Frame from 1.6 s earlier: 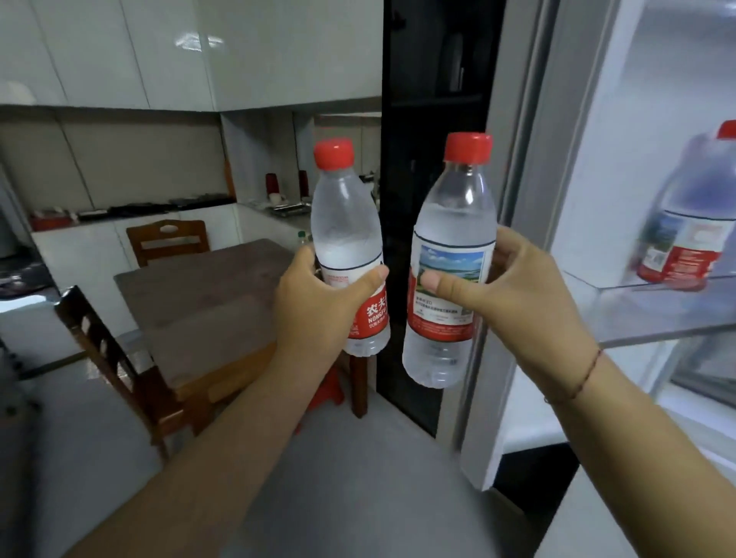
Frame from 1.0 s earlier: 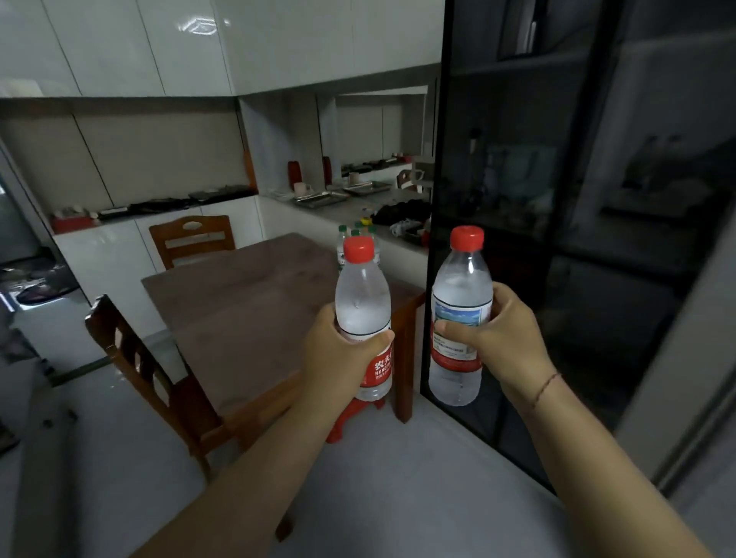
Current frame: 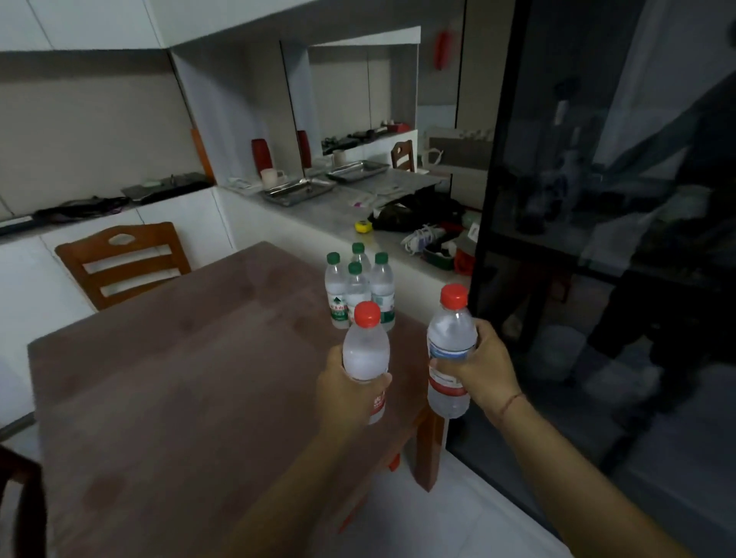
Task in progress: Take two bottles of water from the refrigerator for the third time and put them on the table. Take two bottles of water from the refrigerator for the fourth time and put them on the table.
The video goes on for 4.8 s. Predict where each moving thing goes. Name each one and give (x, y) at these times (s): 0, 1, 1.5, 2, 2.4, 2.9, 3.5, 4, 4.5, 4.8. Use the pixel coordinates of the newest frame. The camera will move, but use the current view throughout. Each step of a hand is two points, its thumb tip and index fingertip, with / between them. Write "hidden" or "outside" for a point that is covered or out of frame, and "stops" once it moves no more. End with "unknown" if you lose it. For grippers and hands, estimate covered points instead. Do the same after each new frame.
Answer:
red-capped water bottle: (367, 362) (377, 310) (378, 313) (381, 321) stops
red-capped water bottle: (451, 353) (410, 302) (410, 302) (413, 308) stops
left hand: (393, 370)/(359, 350) (387, 321)/(381, 305) (394, 324)/(374, 308) (400, 355)/(381, 339) (424, 415)/(396, 367) outside/(463, 523) unknown
right hand: (430, 360)/(453, 323) (398, 309)/(413, 289) (398, 312)/(414, 286) (426, 336)/(461, 307) (453, 414)/(503, 378) outside unknown

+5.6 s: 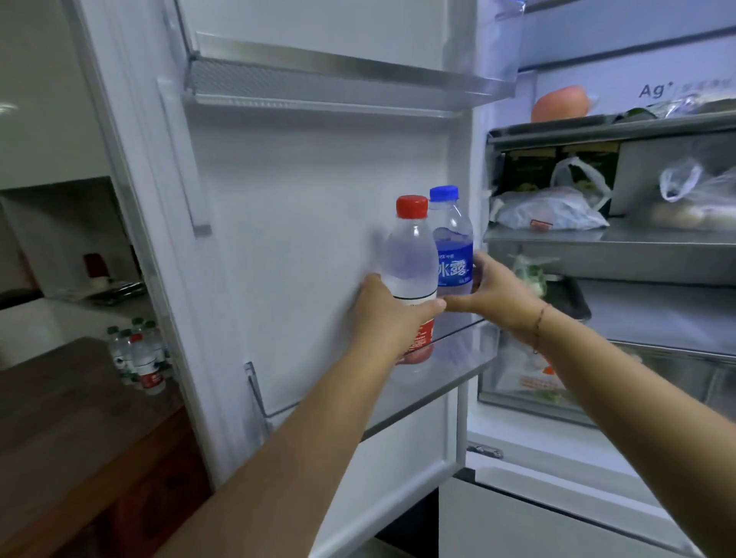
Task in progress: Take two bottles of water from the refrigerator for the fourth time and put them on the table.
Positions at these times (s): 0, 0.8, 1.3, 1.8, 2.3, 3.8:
red-capped water bottle: (411, 281) (401, 286) outside outside outside (149, 350)
blue-capped water bottle: (451, 262) (498, 274) outside outside (55, 446) (184, 342)
left hand: (451, 300)/(402, 278) (448, 297)/(395, 258) outside/(81, 544) outside (9, 475)/outside (166, 357)/(160, 354)
right hand: (431, 303)/(441, 262) (473, 334)/(475, 255) outside/(185, 516) outside (32, 468)/(79, 421) (179, 353)/(195, 343)

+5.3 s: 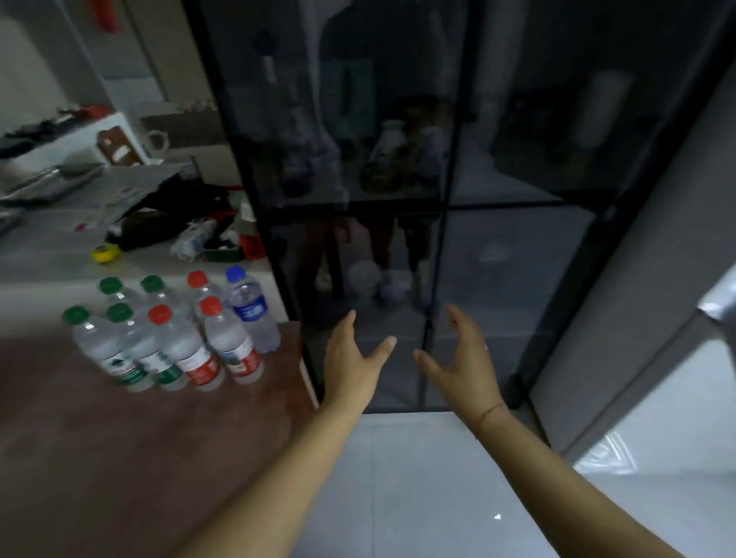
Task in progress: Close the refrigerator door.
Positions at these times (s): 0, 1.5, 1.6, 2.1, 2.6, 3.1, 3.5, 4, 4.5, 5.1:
left refrigerator door: (679, 334) outside outside outside outside outside outside outside outside outside
left hand: (393, 335)/(353, 307) outside outside outside outside outside outside outside outside outside
right hand: (414, 348)/(448, 299) outside outside outside outside outside outside outside outside outside

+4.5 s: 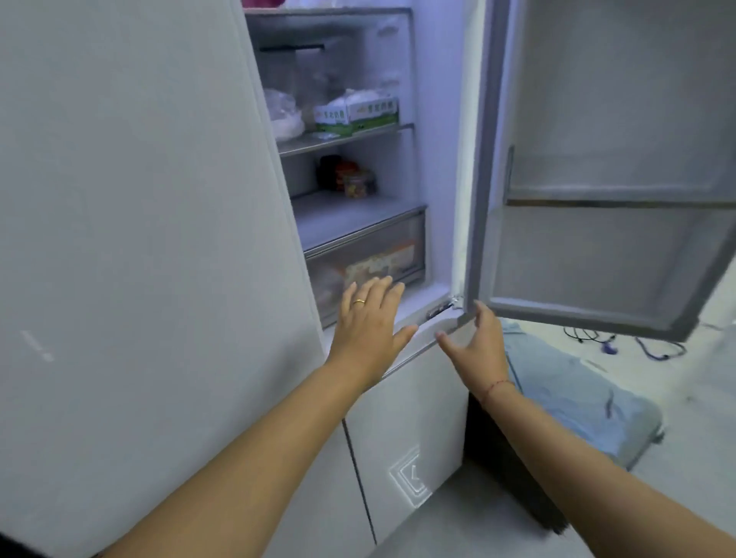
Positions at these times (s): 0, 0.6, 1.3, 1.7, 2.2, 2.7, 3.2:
right refrigerator door: (609, 167) (609, 167) (722, 98) (715, 149) (459, 178) (406, 149) (399, 159)
left hand: (418, 318)/(399, 282) (726, 194)/(709, 143) (735, 200)/(688, 163) (628, 241)/(543, 183) (479, 273)/(418, 195) (342, 255)/(299, 179) (304, 270)/(283, 204)
right hand: (437, 331)/(473, 301) (725, 242)/outside outside (645, 304)/(701, 297) (450, 327)/(500, 256) (344, 297)/(377, 238) (342, 305)/(353, 252)

